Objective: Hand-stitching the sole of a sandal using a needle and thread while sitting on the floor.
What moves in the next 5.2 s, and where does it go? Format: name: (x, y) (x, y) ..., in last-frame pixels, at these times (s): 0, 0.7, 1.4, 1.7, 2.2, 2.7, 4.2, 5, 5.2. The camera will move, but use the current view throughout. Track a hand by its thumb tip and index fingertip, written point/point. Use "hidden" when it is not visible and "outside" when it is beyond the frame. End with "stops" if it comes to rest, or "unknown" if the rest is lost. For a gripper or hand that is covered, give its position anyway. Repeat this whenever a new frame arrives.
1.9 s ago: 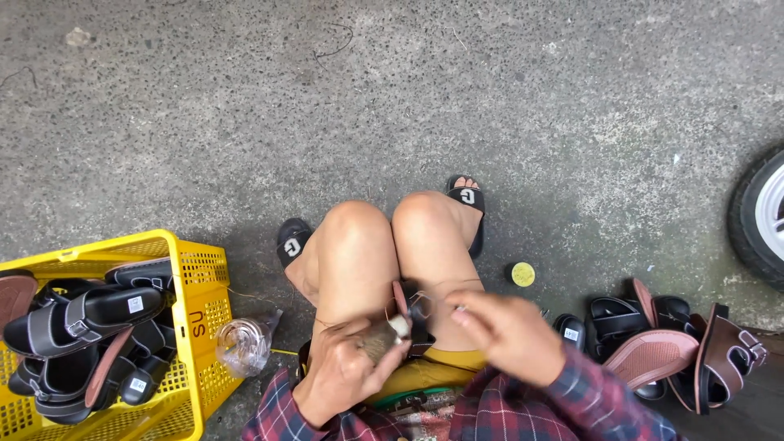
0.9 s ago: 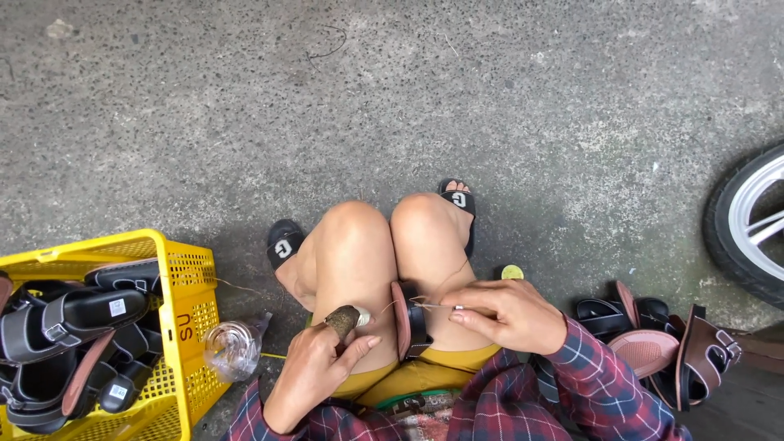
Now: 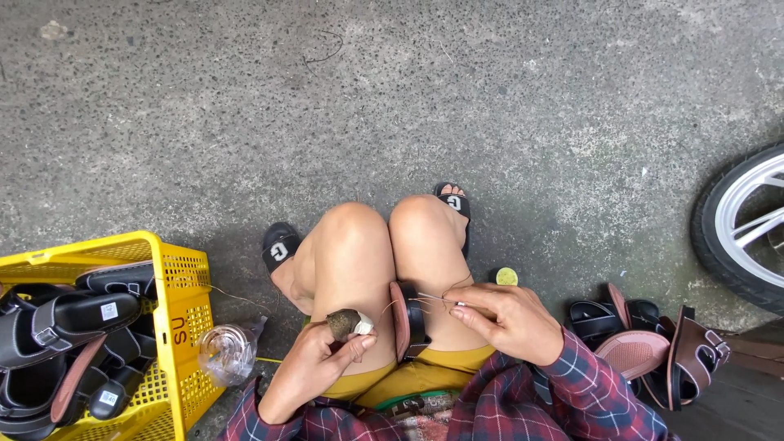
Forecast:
brown buckle sandal with pink sole: (407, 318) (407, 318) (409, 310) (409, 311) (410, 319) (410, 319) (397, 294) (393, 282) (390, 281)
wooden-handled stitching awl: (466, 305) (499, 318) (452, 327) (454, 326) (666, 208) (453, 293) (461, 330) (436, 324) (433, 321)
brown stitching thread: (429, 296) (440, 301) (435, 300) (435, 301) (429, 300) (417, 307) (307, 338) stops
left hand: (371, 343)/(373, 341) (390, 324)/(376, 296) (400, 349)/(393, 343) (401, 350)/(400, 341) (373, 332)/(365, 327) (377, 250)/(386, 260) (397, 361)/(381, 323) (400, 350)/(384, 295) (399, 348)/(384, 297)
right hand: (461, 314)/(449, 298) (497, 328)/(483, 313) (453, 335)/(451, 323) (451, 334)/(448, 316) (675, 204)/(661, 193) (438, 311)/(434, 298) (456, 344)/(439, 322) (435, 336)/(409, 318) (435, 335)/(406, 316)

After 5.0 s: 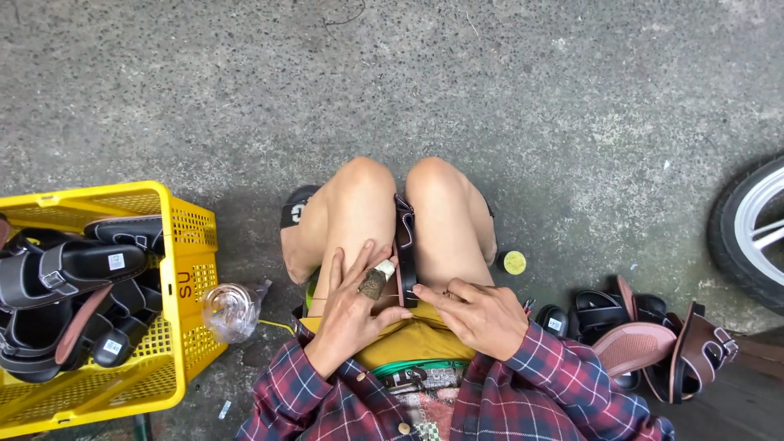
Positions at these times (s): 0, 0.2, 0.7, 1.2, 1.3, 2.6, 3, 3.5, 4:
brown buckle sandal with pink sole: (405, 251) (402, 250) (408, 249) (408, 259) (407, 260) (407, 261) stops
wooden-handled stitching awl: (446, 295) (443, 292) (440, 294) (441, 295) (439, 295) (442, 299) (440, 301) (513, 320) (478, 309)
brown stitching thread: (318, 298) (318, 298) (318, 298) (314, 303) (309, 305) (321, 303) (326, 303) (457, 306) (442, 297)
left hand: (407, 319)/(396, 263) (407, 318)/(395, 266) (427, 314)/(410, 268) (394, 332)/(396, 324) (393, 325)/(405, 317) (390, 310)/(390, 305) (398, 317)/(399, 310) (397, 301)/(411, 272) (395, 293)/(400, 281)
right hand: (444, 307)/(419, 288) (444, 307)/(416, 286) (446, 309)/(426, 287) (442, 309)/(430, 292) (441, 308)/(428, 292) (443, 310)/(422, 294) (433, 313)/(423, 298) (512, 336)/(491, 314) (473, 317)/(468, 305)

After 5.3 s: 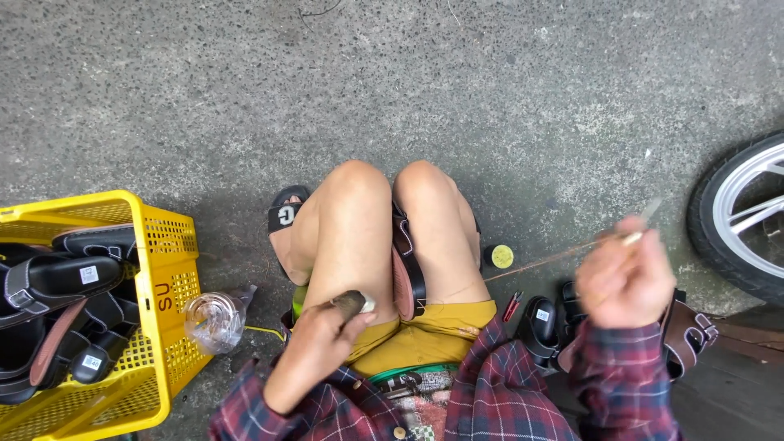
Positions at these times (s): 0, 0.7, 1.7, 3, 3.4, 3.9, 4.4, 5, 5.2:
wooden-handled stitching awl: (630, 233) (445, 303) (447, 294) (448, 312) (438, 317) (442, 344) (440, 317) (600, 224) (458, 310)
brown stitching thread: (527, 266) (263, 227) (466, 259) (391, 319) (390, 321) (427, 316) (424, 312) (452, 279) (425, 322)
left hand: (373, 318)/(360, 327) (361, 138)/(366, 164) (423, 321)/(397, 279) (384, 318)/(390, 304) (386, 328)/(379, 326) (347, 294)/(346, 286) (389, 339)/(384, 337) (363, 334)/(353, 320) (378, 342)/(382, 335)
right hand: (625, 245)/(616, 239) (433, 314)/(437, 313) (450, 311)/(423, 289) (437, 324)/(427, 309) (431, 326)/(415, 310) (442, 348)/(433, 337) (445, 322)/(438, 308) (610, 223)/(584, 210) (450, 327)/(442, 299)

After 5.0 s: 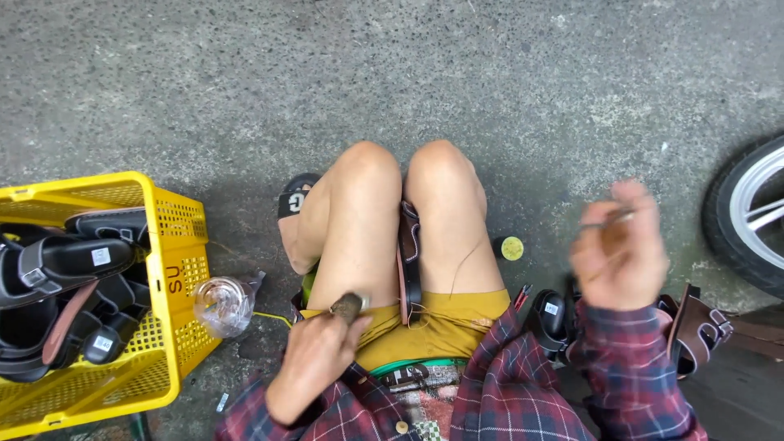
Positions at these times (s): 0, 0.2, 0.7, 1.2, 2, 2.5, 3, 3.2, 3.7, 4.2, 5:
wooden-handled stitching awl: (615, 219) (463, 304) (457, 311) (452, 302) (451, 303) (447, 302) (458, 323) (471, 316) (444, 308) (544, 239) (445, 302)
brown stitching thread: (458, 272) (429, 315) (270, 211) (482, 268) (482, 268) (398, 308) (423, 313) (432, 315) (423, 312) (450, 281) (366, 264)
left hand: (366, 324)/(357, 310) (381, 333)/(385, 326) (349, 153)/(353, 166) (413, 331)/(393, 277) (395, 330)/(395, 321) (399, 324)/(398, 324) (348, 293)/(354, 277) (374, 307)/(382, 288) (396, 331)/(397, 323) (380, 322)/(368, 315) (301, 156)/(309, 178)
right hand: (625, 219)/(598, 204) (454, 320)/(446, 292) (438, 325)/(441, 322) (455, 315)/(427, 296) (441, 314)/(431, 298) (443, 315)/(427, 299) (463, 329)/(450, 317) (467, 325)/(455, 315) (450, 313)/(446, 303) (542, 247)/(525, 232) (430, 323)/(433, 324)

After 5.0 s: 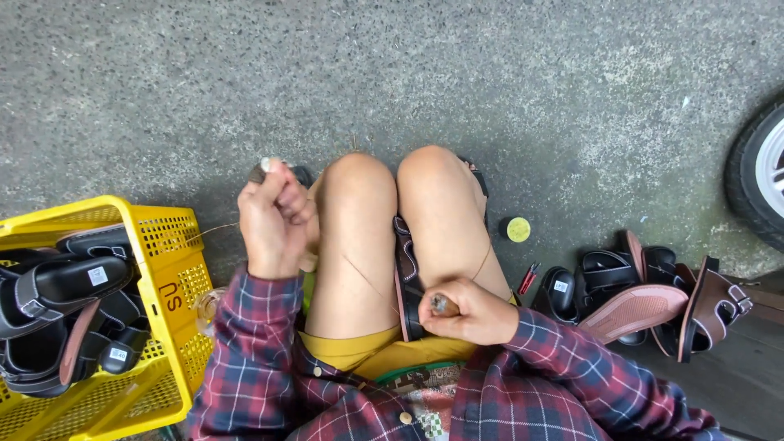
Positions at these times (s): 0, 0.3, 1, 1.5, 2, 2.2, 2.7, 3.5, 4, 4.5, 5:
wooden-handled stitching awl: (443, 305) (440, 303) (440, 298) (424, 304) (442, 327) (439, 318) (494, 316) (435, 323) (440, 325) (509, 297) (465, 344)
brown stitching thread: (358, 269) (477, 259) (477, 259) (477, 259) (318, 332) (388, 319) (452, 304) (422, 321) (422, 320) (428, 323) (401, 304)
left hand: (276, 161)/(287, 186) (302, 244)/(277, 215) (411, 340)/(376, 325) (421, 332)/(383, 317) (385, 372)/(395, 366) (380, 332)/(385, 313) (386, 329)/(375, 323) (392, 325)/(387, 321) (371, 322)/(366, 307) (360, 346)/(363, 342) (348, 218)/(354, 223)
right hand: (428, 328)/(431, 329) (452, 316)/(426, 290) (439, 318)/(413, 299) (425, 317)/(413, 302) (441, 341)/(424, 321) (435, 331)/(417, 315) (499, 330)/(458, 313) (442, 333)/(435, 317) (445, 336)/(437, 320) (493, 311)/(489, 274) (450, 355)/(450, 350)

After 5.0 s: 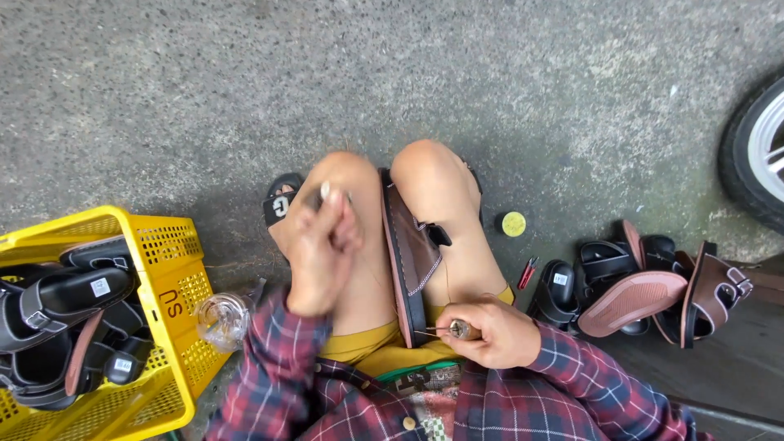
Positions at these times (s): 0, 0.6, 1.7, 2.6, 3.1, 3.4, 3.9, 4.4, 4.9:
wooden-handled stitching awl: (461, 330) (457, 312) (440, 316) (449, 314) (489, 324) (464, 335) (449, 318) (459, 313) (480, 315)
brown stitching thread: (392, 288) (337, 296) (337, 296) (389, 321) (439, 319) (430, 316) (424, 310) (427, 309) (434, 315)
left hand: (339, 206)/(344, 211) (321, 262)/(300, 229) (409, 339)/(388, 298) (390, 325)/(387, 304) (379, 308)/(372, 306) (348, 290)/(354, 277) (343, 291)/(331, 307) (344, 321)/(327, 330) (358, 344)/(367, 337)
right hand: (447, 341)/(446, 336) (453, 321)/(424, 303) (434, 327)/(422, 310) (457, 321)/(429, 305) (504, 341)/(476, 321) (464, 341)/(459, 333) (452, 324)/(447, 313) (458, 324)/(454, 314) (478, 320)/(467, 311)

